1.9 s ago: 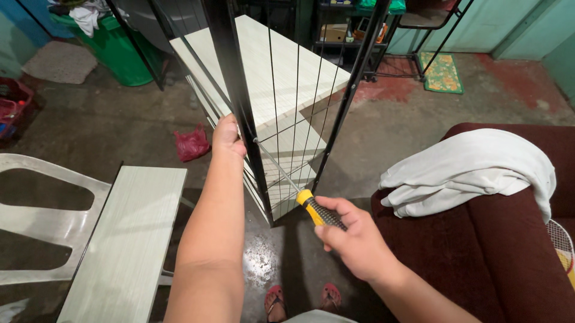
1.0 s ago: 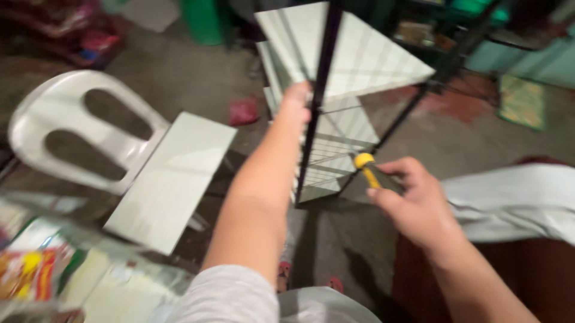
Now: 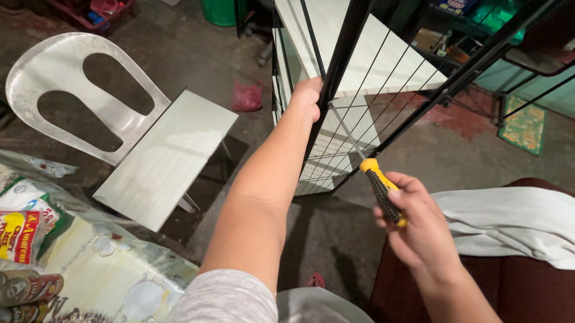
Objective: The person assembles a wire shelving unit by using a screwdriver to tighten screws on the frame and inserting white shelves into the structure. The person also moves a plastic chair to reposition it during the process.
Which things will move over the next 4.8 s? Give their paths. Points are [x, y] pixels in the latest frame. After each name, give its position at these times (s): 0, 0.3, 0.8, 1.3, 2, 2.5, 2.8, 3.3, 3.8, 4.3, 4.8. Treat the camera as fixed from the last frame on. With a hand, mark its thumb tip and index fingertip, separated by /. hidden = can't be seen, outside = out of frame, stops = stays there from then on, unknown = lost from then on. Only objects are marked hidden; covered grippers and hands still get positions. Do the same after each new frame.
yellow and black screwdriver: [370, 168] [362, 174] [361, 175] [365, 170] [366, 172] [361, 172] [361, 171] [358, 169] [368, 166] stops
right hand: [396, 193]/[389, 179] [369, 218]/[365, 188] [366, 202]/[366, 184] [374, 197]/[373, 172] [367, 209]/[370, 179] [364, 193]/[364, 179] [364, 199]/[370, 178] [373, 209]/[367, 178] [380, 183]/[379, 177] [359, 199]/[374, 180] [392, 196]/[381, 173]

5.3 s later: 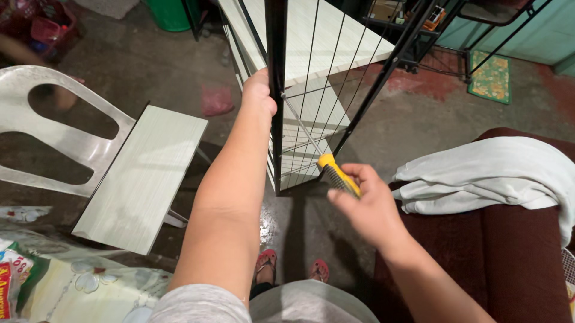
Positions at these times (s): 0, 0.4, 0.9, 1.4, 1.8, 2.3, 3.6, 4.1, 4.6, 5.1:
yellow and black screwdriver: [327, 162] [330, 160] [326, 162] [323, 164] [325, 161] [326, 162] [325, 155] [336, 153] [338, 147] [334, 148]
left hand: [273, 66]/[278, 66] [272, 66]/[274, 68] [269, 65]/[274, 66] [270, 66]/[273, 68] [269, 65]/[273, 66] [271, 67]/[274, 68] [267, 72]/[270, 75] [270, 72]/[277, 74] [265, 69]/[273, 72] [281, 78]/[289, 86]
right hand: [333, 192]/[343, 167] [338, 194]/[336, 171] [332, 185]/[340, 173] [325, 198]/[332, 172] [342, 184]/[332, 171] [338, 187]/[336, 169] [340, 184]/[334, 159] [350, 172]/[341, 159] [357, 168]/[344, 153] [349, 172]/[341, 152]

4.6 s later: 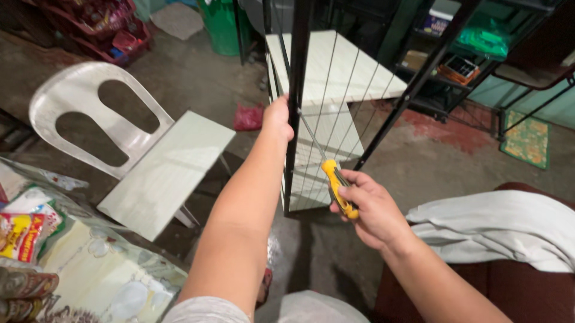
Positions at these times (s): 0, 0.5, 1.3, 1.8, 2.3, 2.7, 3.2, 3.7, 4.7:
yellow and black screwdriver: [330, 168] [325, 167] [312, 170] [317, 177] [314, 176] [313, 177] [317, 175] [316, 178] [322, 180]
left hand: [289, 92]/[295, 96] [298, 102]/[304, 110] [294, 106]/[302, 108] [299, 107]/[304, 111] [292, 108]/[301, 109] [291, 109]/[298, 110] [294, 105]/[299, 109] [293, 104]/[299, 109] [293, 110]/[301, 110]
right hand: [342, 189]/[336, 174] [333, 191]/[332, 173] [333, 199]/[321, 181] [315, 217]/[328, 187] [313, 209]/[321, 185] [311, 208]/[317, 184] [315, 213]/[332, 186] [331, 202]/[328, 190] [330, 205]/[329, 193]

